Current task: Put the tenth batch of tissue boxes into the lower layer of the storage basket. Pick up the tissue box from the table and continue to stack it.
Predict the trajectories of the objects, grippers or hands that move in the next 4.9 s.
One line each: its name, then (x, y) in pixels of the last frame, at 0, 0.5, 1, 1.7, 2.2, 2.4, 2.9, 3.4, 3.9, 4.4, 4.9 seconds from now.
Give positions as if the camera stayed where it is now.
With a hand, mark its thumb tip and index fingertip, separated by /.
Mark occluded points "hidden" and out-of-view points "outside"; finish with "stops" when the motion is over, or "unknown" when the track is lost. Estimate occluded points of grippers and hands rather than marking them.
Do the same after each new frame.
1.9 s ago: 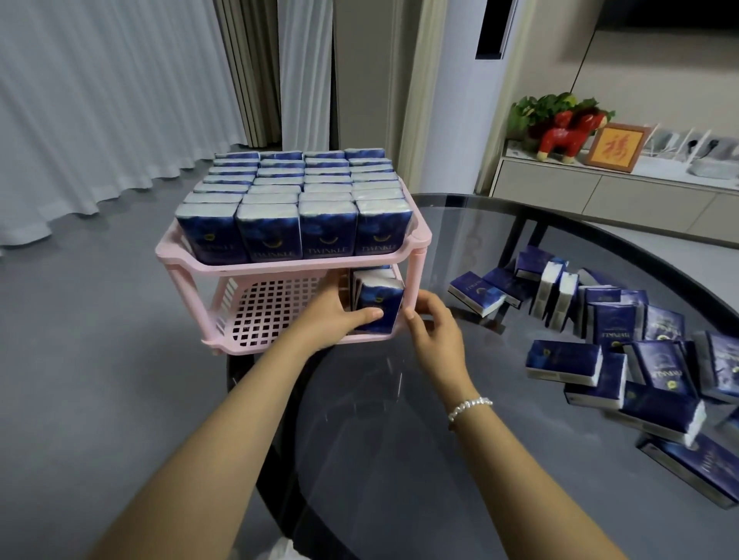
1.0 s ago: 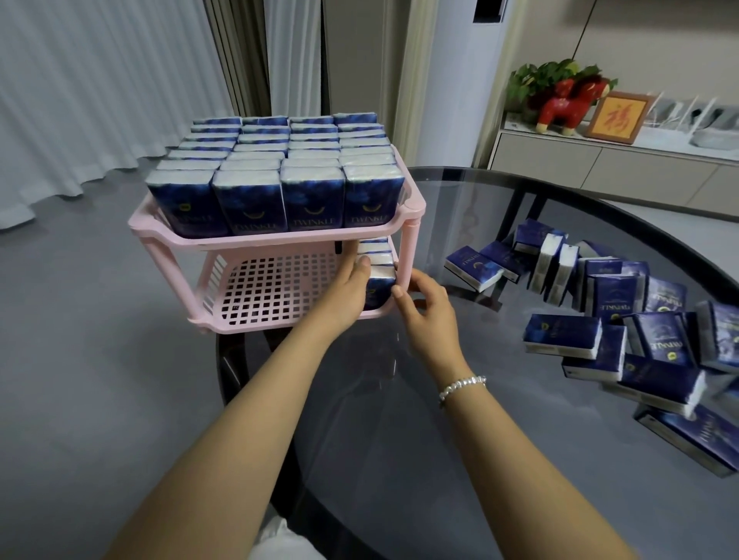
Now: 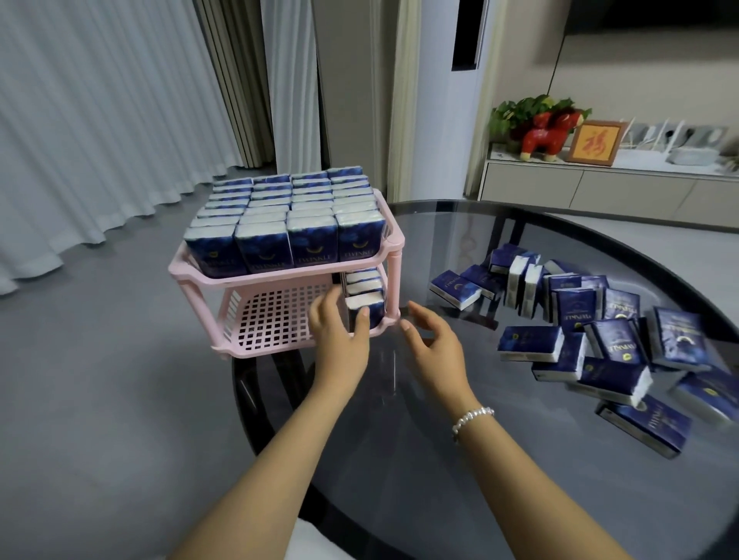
blue tissue pack: (530, 343) (530, 343) (536, 335) (480, 333) (436, 356) (438, 367) (451, 372) (452, 379) (444, 380) (440, 370) (421, 347)
blue tissue pack: (562, 361) (562, 361) (562, 361) (498, 366) (499, 362) (482, 355) (476, 368) (475, 371) (466, 372) (452, 369) (431, 345)
blue tissue pack: (612, 380) (612, 380) (612, 380) (612, 380) (612, 380) (612, 380) (612, 380) (529, 391) (527, 396) (472, 348) (447, 335)
left hand: (363, 311)/(343, 288) (482, 331)/(479, 327) (526, 332)/(508, 321) (467, 341)/(453, 332) (420, 341)/(408, 322) (430, 343)/(431, 336) (470, 350)/(477, 346) (464, 352)/(465, 351) (455, 351)/(455, 349) (457, 344)/(448, 333) (440, 325)/(437, 321)
right hand: (402, 320)/(406, 299) (546, 343)/(546, 324) (565, 336)/(571, 356) (501, 359)/(513, 335) (517, 363)/(505, 336) (500, 361)/(490, 340) (492, 373)/(482, 348) (536, 393)/(531, 346) (527, 391)/(542, 387) (481, 340)/(469, 343) (476, 290)/(472, 292)

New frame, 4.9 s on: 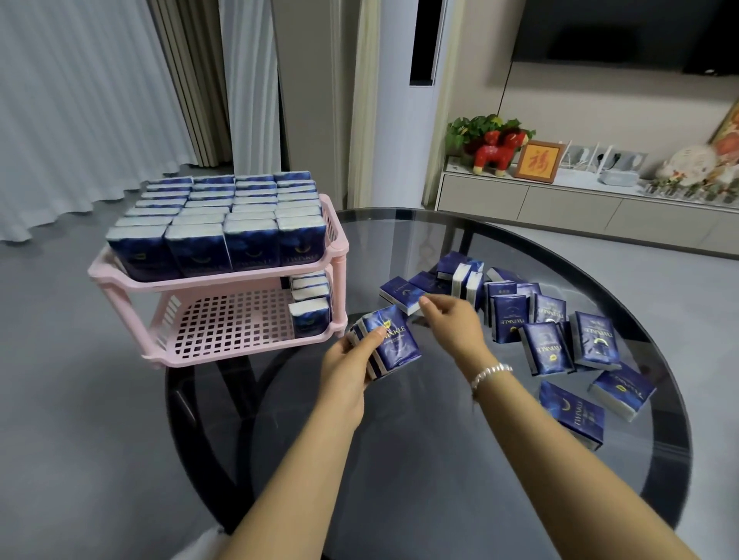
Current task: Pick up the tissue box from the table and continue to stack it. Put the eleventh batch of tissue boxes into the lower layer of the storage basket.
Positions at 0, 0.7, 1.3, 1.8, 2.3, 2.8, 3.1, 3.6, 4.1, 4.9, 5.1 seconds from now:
blue tissue pack: (365, 352) (351, 350) (341, 372) (309, 387) (308, 369) (294, 350) (240, 310) (252, 278) hidden hidden hidden
blue tissue pack: (374, 350) (360, 348) (351, 370) (318, 386) (312, 383) (300, 360) (248, 318) (256, 282) hidden hidden hidden
blue tissue pack: (393, 339) (372, 332) (363, 386) (298, 442) (283, 463) (271, 419) (216, 354) (238, 301) hidden hidden hidden
blue tissue pack: (402, 294) (396, 303) (401, 358) (348, 392) (329, 427) (313, 400) (263, 352) (264, 306) (274, 295) (275, 295) (287, 301)
left hand: (385, 330)/(382, 327) (369, 328)/(367, 320) (366, 354)/(367, 344) (351, 403)/(336, 360) (332, 457)/(288, 346) (322, 425)/(289, 349) (272, 370)/(230, 312) (272, 312)/(237, 280) (278, 299)/(264, 272) (272, 309)/(243, 277) (280, 324)/(254, 300)
right hand: (420, 296)/(418, 297) (393, 316)/(404, 292) (401, 328)/(389, 316) (345, 381)/(341, 335) (345, 445)/(319, 355) (326, 407)/(304, 343) (318, 333)/(340, 319) (335, 317)/(338, 313) (335, 318)/(337, 313) (338, 319)/(338, 313) (351, 316)/(348, 311)

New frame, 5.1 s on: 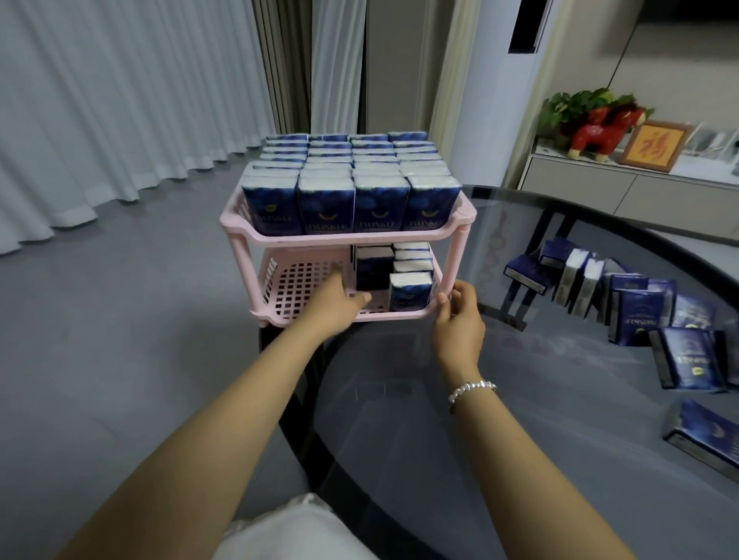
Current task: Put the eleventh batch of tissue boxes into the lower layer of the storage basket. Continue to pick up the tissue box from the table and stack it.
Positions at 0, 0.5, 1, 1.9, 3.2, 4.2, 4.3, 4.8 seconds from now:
blue tissue pack: (706, 436) (706, 436) (673, 417) (610, 409) (570, 401) (554, 397) (554, 395) (538, 379)
blue tissue pack: outside outside outside outside (618, 401) (597, 403) (596, 403) (568, 387)
blue tissue pack: outside outside outside outside outside (682, 415) (676, 405) (623, 388)
left hand: (370, 292)/(343, 266) (417, 306)/(404, 284) (628, 395)/(617, 383) (645, 413)/(638, 377) (634, 388)/(605, 366) (623, 392)/(588, 368) (623, 393)/(590, 368) (641, 381)/(571, 358)
right hand: (446, 292)/(442, 287) (488, 309)/(490, 295) (722, 427)/(721, 404) outside (673, 413)/(667, 393) (690, 385)/(669, 399) (683, 378)/(653, 387) (673, 362)/(644, 347)

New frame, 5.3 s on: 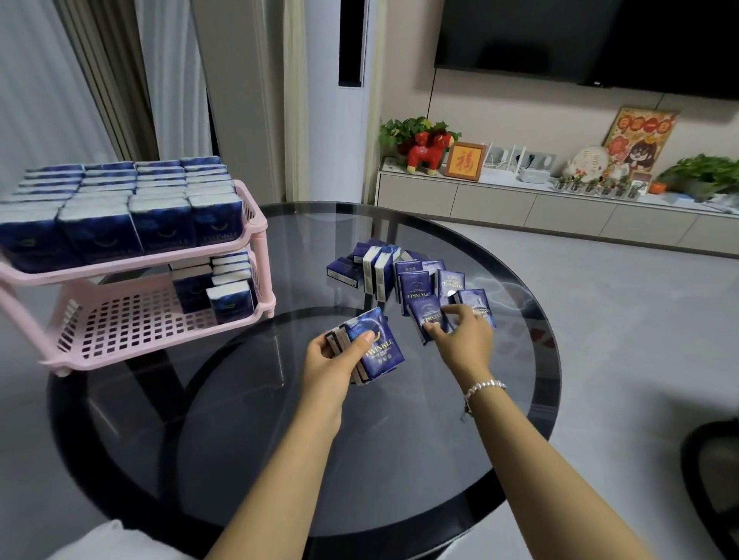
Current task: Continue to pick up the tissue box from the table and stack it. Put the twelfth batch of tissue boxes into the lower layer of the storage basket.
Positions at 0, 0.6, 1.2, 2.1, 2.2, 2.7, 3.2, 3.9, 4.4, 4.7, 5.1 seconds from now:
blue tissue pack: (337, 349) (278, 338) (253, 370) (218, 352) (218, 352) (195, 338) (121, 291) hidden hidden hidden hidden
blue tissue pack: (352, 349) (292, 340) (265, 369) (224, 369) (227, 366) (202, 347) (131, 299) hidden hidden hidden hidden
blue tissue pack: (376, 343) (305, 350) (221, 400) (154, 429) (156, 428) (136, 392) (87, 313) hidden hidden hidden hidden
blue tissue pack: (427, 316) (382, 352) (313, 365) (249, 409) (250, 407) (221, 390) (154, 329) (156, 291) (155, 291) (153, 294) (153, 297)
left hand: (369, 336)/(349, 331) (316, 327)/(293, 316) (287, 349)/(289, 337) (246, 430)/(174, 338) (252, 429)/(176, 339) (228, 408)/(190, 334) (155, 332)/(103, 296) (159, 298)/(138, 273) (161, 299)/(138, 272) (161, 298)/(130, 271) (166, 316)/(142, 298)
right hand: (426, 321)/(443, 308) (390, 342)/(387, 315) (303, 339)/(297, 325) (264, 427)/(239, 332) (264, 423)/(236, 334) (231, 394)/(212, 323) (205, 335)/(208, 318) (202, 335)/(210, 320) (199, 336)/(208, 319) (200, 335)/(209, 317) (210, 325)/(214, 315)

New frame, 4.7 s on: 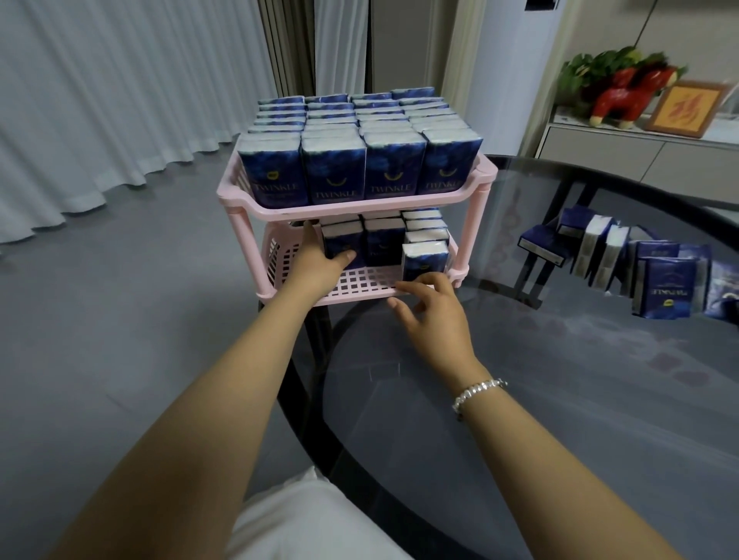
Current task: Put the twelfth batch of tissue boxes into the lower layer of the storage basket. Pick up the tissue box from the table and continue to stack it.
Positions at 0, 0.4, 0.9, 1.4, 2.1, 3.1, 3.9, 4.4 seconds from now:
blue tissue pack: (590, 246) (590, 246) (590, 246) (589, 238) (529, 269) (458, 359) (480, 285) (568, 324)
blue tissue pack: (610, 257) (610, 257) (610, 257) (610, 246) (553, 287) (479, 360) (496, 295) (487, 333)
blue tissue pack: (666, 288) (666, 288) (666, 288) (663, 279) (614, 306) (529, 355) (502, 339) (499, 392)
blue tissue pack: (655, 251) (655, 251) (655, 251) (652, 252) (606, 271) (502, 362) (504, 304) (494, 355)
left hand: (352, 249)/(325, 217) (364, 270)/(340, 247) (510, 262)/(511, 254) (638, 241)/(613, 206) (572, 262)/(556, 233) (473, 316)/(479, 293) (490, 348)/(469, 291) (497, 389)/(484, 308)
right hand: (391, 295)/(397, 277) (407, 288)/(407, 276) (566, 263)/(562, 256) (660, 276)/(690, 250) (608, 284)/(621, 261) (509, 325)/(521, 305) (519, 343)/(525, 284) (513, 407)/(516, 310)

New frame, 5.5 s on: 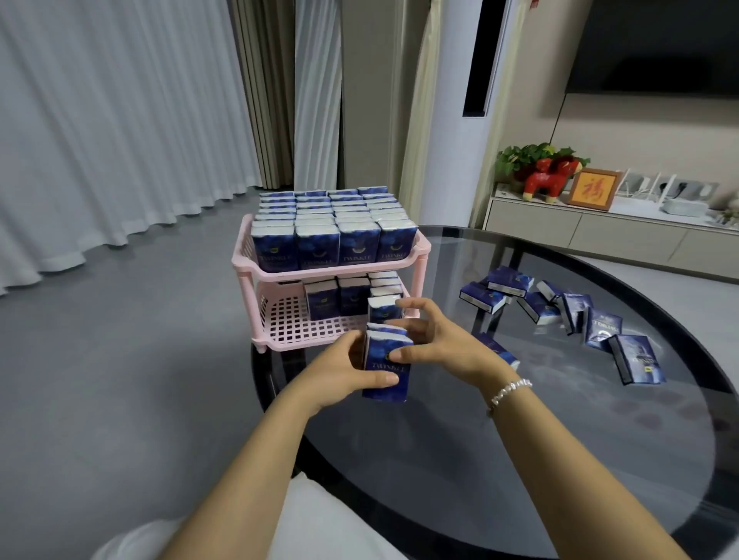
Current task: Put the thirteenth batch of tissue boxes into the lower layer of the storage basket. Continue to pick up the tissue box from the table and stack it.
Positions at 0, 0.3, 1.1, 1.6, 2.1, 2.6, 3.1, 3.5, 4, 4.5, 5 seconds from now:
blue tissue pack: (497, 351) (497, 351) (497, 351) (497, 351) (497, 351) (497, 351) (486, 355) (499, 347) (543, 345) (529, 360) (518, 369)
blue tissue pack: (386, 329) (345, 301) (355, 287) stops
blue tissue pack: (388, 368) (353, 334) (357, 311) stops
blue tissue pack: (388, 336) (349, 308) (355, 295) stops
blue tissue pack: (636, 359) (636, 359) (636, 359) (636, 359) (636, 359) (636, 359) (636, 359) (636, 359) (623, 353) (575, 350) (524, 350)
left hand: (395, 377)/(381, 335) (362, 342)/(336, 305) (363, 321)/(333, 284) (356, 317)/(333, 312) (361, 317)/(335, 312) (387, 333)/(373, 322) (472, 350)/(453, 340) (501, 337)/(486, 329) (543, 339)/(531, 330) (528, 326)/(533, 339) (510, 339)/(515, 341)
right hand: (392, 355)/(394, 307) (402, 308)/(417, 292) (415, 312)/(415, 298) (407, 312)/(414, 295) (397, 311)/(412, 293) (444, 334)/(452, 315) (497, 365)/(506, 351) (535, 351)/(533, 335) (612, 352)/(634, 335) (564, 370)/(572, 325) (579, 338)/(586, 320)

